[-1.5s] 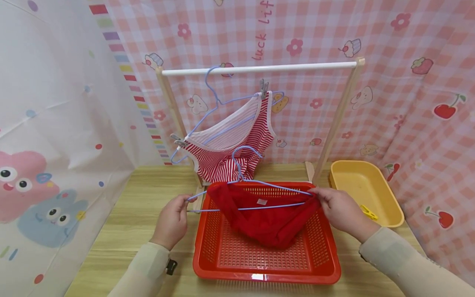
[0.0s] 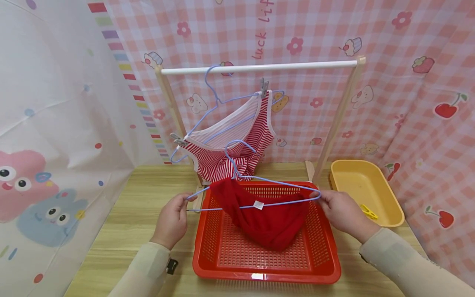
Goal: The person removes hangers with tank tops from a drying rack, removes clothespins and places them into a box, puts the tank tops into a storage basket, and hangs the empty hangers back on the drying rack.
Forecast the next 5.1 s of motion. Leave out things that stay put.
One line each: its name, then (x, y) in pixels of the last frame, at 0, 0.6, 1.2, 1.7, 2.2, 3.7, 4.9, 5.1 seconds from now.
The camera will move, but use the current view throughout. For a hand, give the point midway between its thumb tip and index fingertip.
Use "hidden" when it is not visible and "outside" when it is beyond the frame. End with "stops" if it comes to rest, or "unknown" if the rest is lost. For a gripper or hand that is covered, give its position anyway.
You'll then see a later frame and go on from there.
blue wire hanger: (241, 183) (242, 184) (248, 188) (255, 190) (260, 194) (275, 200) stops
left hand: (192, 196) (193, 197) (197, 198) (204, 200) (209, 202) (220, 206) (226, 209) (228, 210)
right hand: (308, 198) (308, 194) (304, 194) (301, 196) (294, 195) (274, 195) stops

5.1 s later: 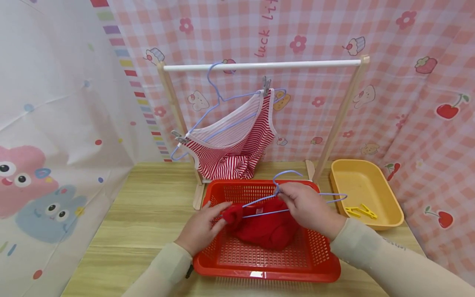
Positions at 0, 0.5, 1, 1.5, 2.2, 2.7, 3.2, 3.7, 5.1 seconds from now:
blue wire hanger: (278, 198) (279, 197) (286, 191) (300, 183) (303, 180) (298, 177) (292, 166) (285, 161) (298, 115)
right hand: (275, 195) (276, 193) (284, 184) (296, 177) (300, 173) (295, 170) (288, 161) (281, 154) (295, 110)

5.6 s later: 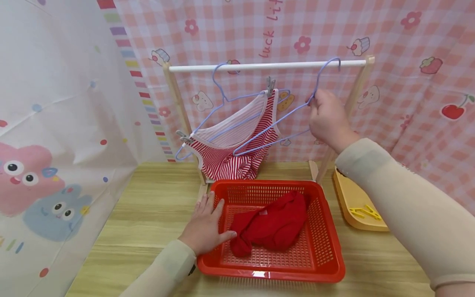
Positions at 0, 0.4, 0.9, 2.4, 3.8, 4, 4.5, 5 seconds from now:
blue wire hanger: (307, 109) (309, 106) (313, 102) (316, 107) (322, 111) (326, 110) stops
right hand: (305, 103) (308, 100) (312, 96) (313, 100) (316, 105) (314, 113) (311, 133) (306, 161)

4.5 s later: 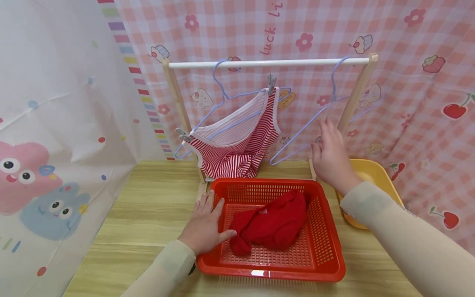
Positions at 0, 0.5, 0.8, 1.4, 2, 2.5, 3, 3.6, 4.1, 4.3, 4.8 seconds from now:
right hand: (312, 132) (307, 160) (305, 179) (306, 201) (306, 202) (304, 202) (300, 199) (303, 203) stops

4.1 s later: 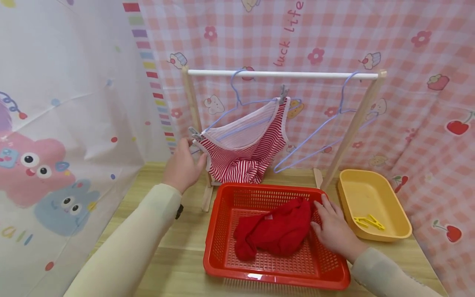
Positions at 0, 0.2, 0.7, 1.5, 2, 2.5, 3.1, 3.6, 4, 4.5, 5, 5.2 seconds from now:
red and white striped tank top with gray clothespins: (246, 148) (248, 148) (247, 147) (246, 148) (244, 147) (245, 145) (247, 145) (248, 150) (246, 153) (246, 158) (245, 166) (245, 169)
blue wire hanger: (240, 111) (242, 112) (242, 112) (245, 112) (242, 110) (240, 106) (242, 105) (240, 111) (238, 119) (236, 130) (237, 143) (235, 147)
left hand: (200, 148) (203, 147) (205, 145) (204, 140) (201, 141) (200, 138) (201, 136) (200, 142) (199, 146) (198, 158) (197, 168) (197, 171)

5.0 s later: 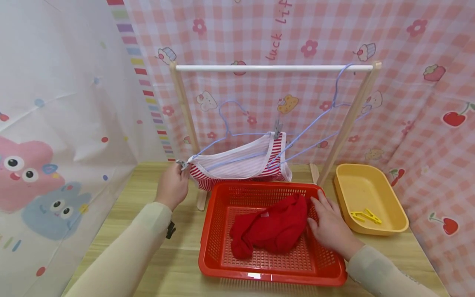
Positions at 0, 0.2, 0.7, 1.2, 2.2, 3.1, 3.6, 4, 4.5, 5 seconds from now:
red and white striped tank top with gray clothespins: (240, 163) (240, 166) (238, 171) (236, 177) (238, 179) (240, 179) (246, 181) (251, 188) (253, 191) (254, 193)
blue wire hanger: (230, 140) (229, 145) (227, 154) (228, 163) (231, 176) (244, 185) (253, 195) (260, 210) (263, 214) (265, 217)
left hand: (190, 167) (190, 170) (189, 176) (188, 180) (189, 190) (192, 196) (200, 201) (206, 205) (210, 210) (212, 213)
right hand: (306, 206) (305, 206) (306, 206) (305, 206) (306, 206) (306, 205) (307, 204) (312, 201) stops

